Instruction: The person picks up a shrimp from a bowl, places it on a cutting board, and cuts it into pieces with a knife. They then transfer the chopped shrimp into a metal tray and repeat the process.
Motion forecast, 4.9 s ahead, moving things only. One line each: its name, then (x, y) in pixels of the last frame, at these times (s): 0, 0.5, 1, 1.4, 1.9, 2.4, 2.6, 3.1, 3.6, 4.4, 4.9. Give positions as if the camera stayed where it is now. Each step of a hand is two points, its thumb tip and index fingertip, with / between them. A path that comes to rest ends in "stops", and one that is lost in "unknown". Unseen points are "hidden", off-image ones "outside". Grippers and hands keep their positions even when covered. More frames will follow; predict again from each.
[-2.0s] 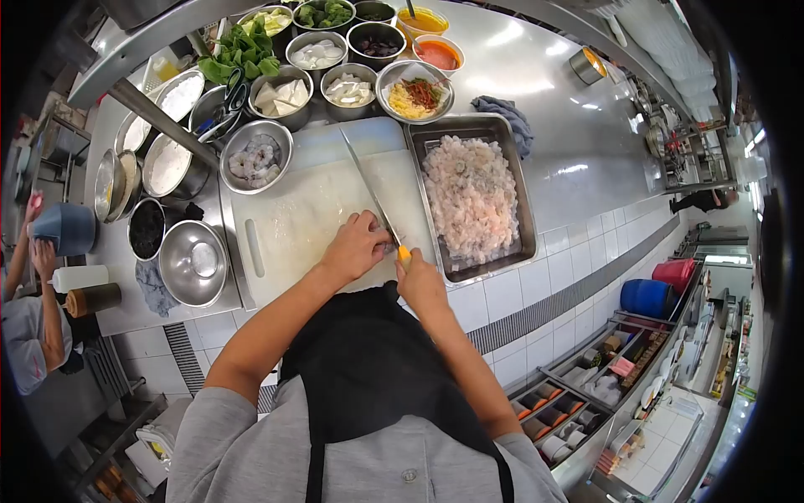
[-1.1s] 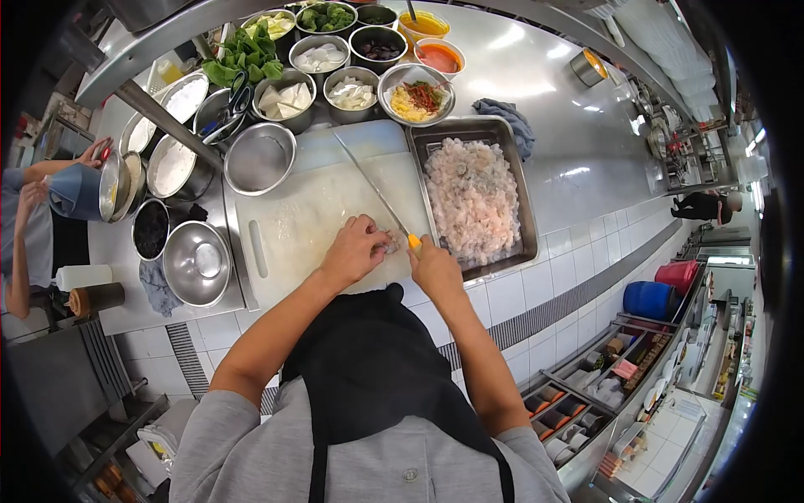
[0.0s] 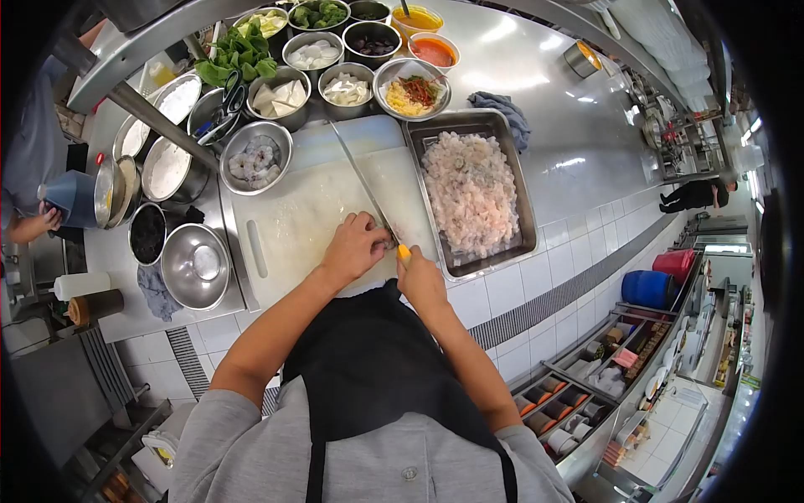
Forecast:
long knife with yellow handle: (373, 200) (373, 203) (377, 206) (388, 221) (378, 209) (371, 199) (377, 212) (366, 197) (373, 205) (378, 218) (363, 196)
right hand: (399, 262)/(411, 257) (398, 259)/(411, 253) (398, 263)/(416, 259) (409, 281)/(427, 278) (401, 275)/(416, 272) (393, 262)/(408, 259) (397, 270)/(412, 266) (386, 260)/(402, 255) (393, 265)/(413, 257) (397, 276)/(414, 274) (384, 254)/(400, 251)

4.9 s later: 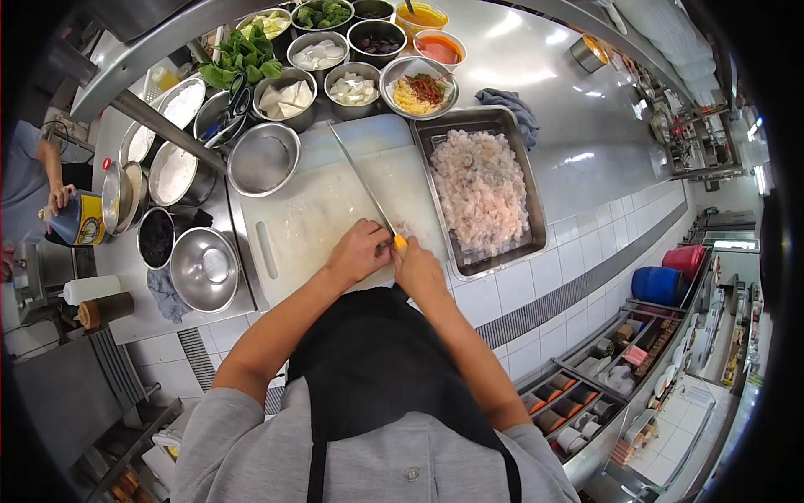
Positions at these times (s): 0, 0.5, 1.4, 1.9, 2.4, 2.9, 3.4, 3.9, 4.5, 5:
long knife with yellow handle: (372, 196) (388, 215) (386, 218) (382, 218) (372, 199) (373, 199) (377, 207) (384, 221) (373, 205) (375, 211)
right hand: (394, 254)/(410, 251) (417, 276)/(435, 272) (409, 277)/(428, 273) (406, 279)/(422, 274) (395, 261)/(410, 256) (394, 258)/(409, 251) (402, 265)/(418, 259) (408, 281)/(425, 277) (397, 265)/(410, 260) (403, 270)/(416, 265)

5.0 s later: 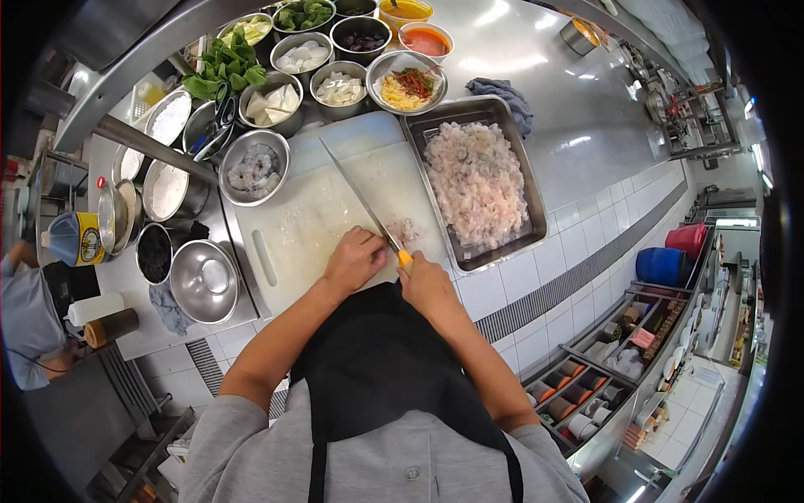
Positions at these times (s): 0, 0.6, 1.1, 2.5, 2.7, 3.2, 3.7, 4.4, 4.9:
right hand: (401, 270)/(414, 263) (393, 267)/(407, 256) (408, 262)/(422, 254) (395, 267)/(411, 262) (393, 254)/(412, 247) (401, 266)/(418, 261) (395, 263)/(410, 260) stops

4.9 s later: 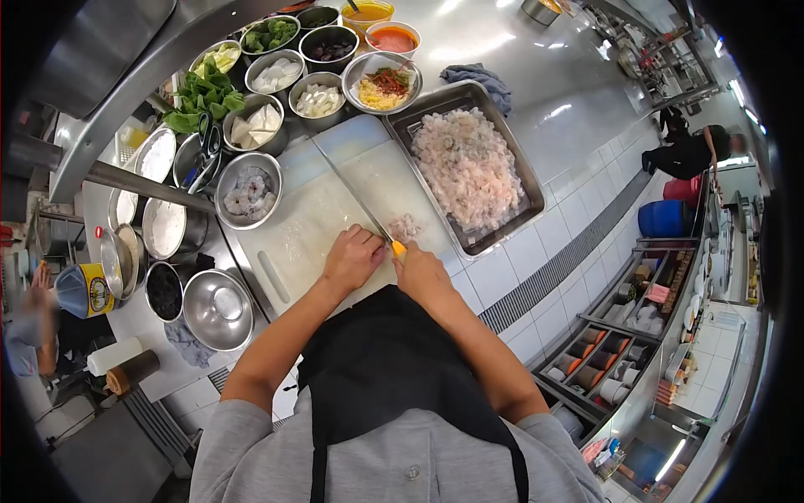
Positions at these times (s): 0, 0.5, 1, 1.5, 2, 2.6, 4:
long knife with yellow handle: (362, 205) (368, 195) (370, 213) (387, 240) (453, 230) (415, 262) (564, 204)
raw peeled shrimp: (403, 229) (407, 226) (426, 232) (425, 236) (425, 236) (399, 253) hidden
left hand: (381, 251)/(381, 246) (371, 256)/(371, 252) (412, 242)/(409, 234) (422, 218)/(423, 209) (387, 265)/(374, 222) (399, 267)/(382, 227) (536, 210)/(544, 193)
right hand: (396, 259)/(410, 253) (400, 254)/(412, 238) (432, 266)/(435, 254) (442, 280)/(441, 267) (469, 281)/(474, 281) (443, 304)/(450, 296) (567, 255)/(566, 260)

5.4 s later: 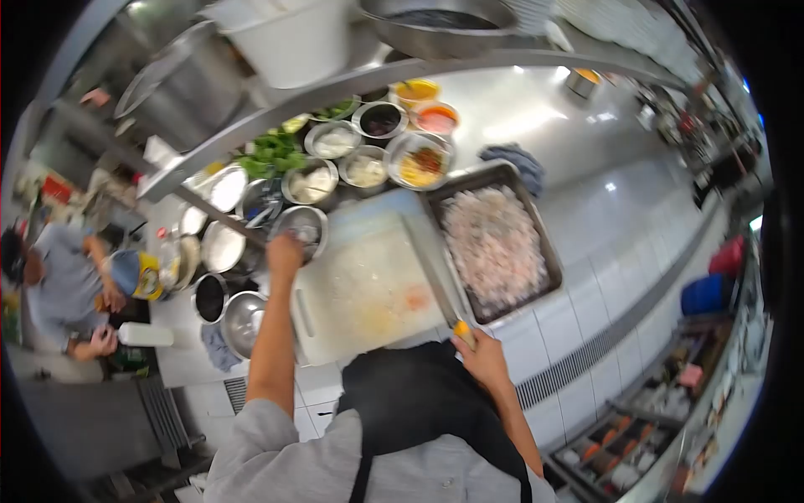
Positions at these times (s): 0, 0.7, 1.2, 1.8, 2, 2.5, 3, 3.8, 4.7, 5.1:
long knife with yellow handle: (440, 285) (439, 284) (440, 282) (416, 267) (415, 267) (413, 271) (409, 267) (412, 277) (401, 268) (403, 271)
raw peeled shrimp: hidden (352, 253) (421, 297) (420, 296) stops
left hand: (297, 240)/(291, 238) (357, 253)/(358, 237) (414, 306)/(420, 295) (412, 307)/(423, 298) (412, 306)/(423, 299) stops
right hand: (454, 340)/(466, 337) (450, 338)/(463, 338) (457, 335)/(471, 333) (441, 319)/(455, 316) (441, 315)/(456, 311) (437, 319)/(451, 313) (435, 317)/(448, 310) (437, 324)/(450, 319) (428, 314)/(441, 307) (429, 322)/(442, 314)

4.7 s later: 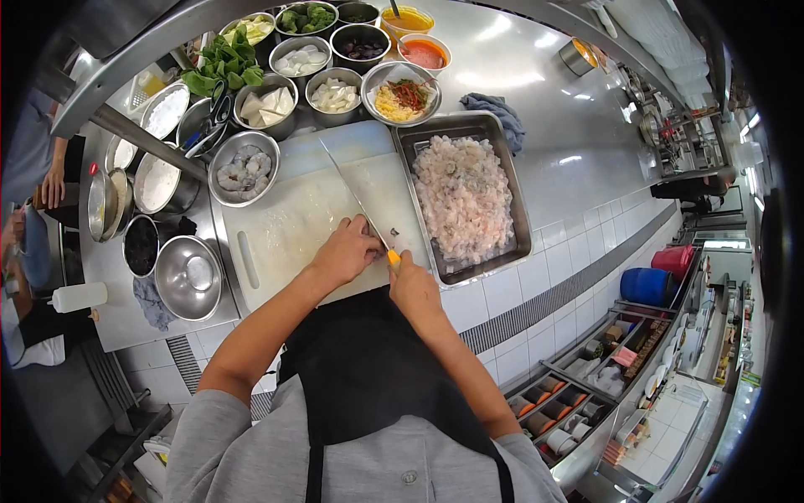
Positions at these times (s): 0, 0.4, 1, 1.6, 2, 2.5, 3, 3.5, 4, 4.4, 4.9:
long knife with yellow handle: (364, 213) (366, 216) (360, 212) (359, 210) (353, 200) (386, 208) (375, 215) (367, 200) (371, 211) stops
left hand: (372, 257)/(381, 252) (371, 259)/(381, 251) (371, 259)/(378, 250) (362, 257)/(367, 248) (358, 262)/(364, 253) (372, 252)/(379, 244) (375, 250)/(380, 243) (374, 251)/(380, 242) (374, 251)/(380, 243) (374, 252)/(377, 245) (367, 250)/(371, 242)
right hand: (392, 269)/(406, 262) (393, 278)/(407, 270) (388, 275)/(401, 270) (383, 271)/(396, 262) (378, 258)/(391, 249) (401, 269)/(420, 265) (396, 276)/(413, 273) (389, 263)/(404, 258) (396, 271)/(410, 265) stops

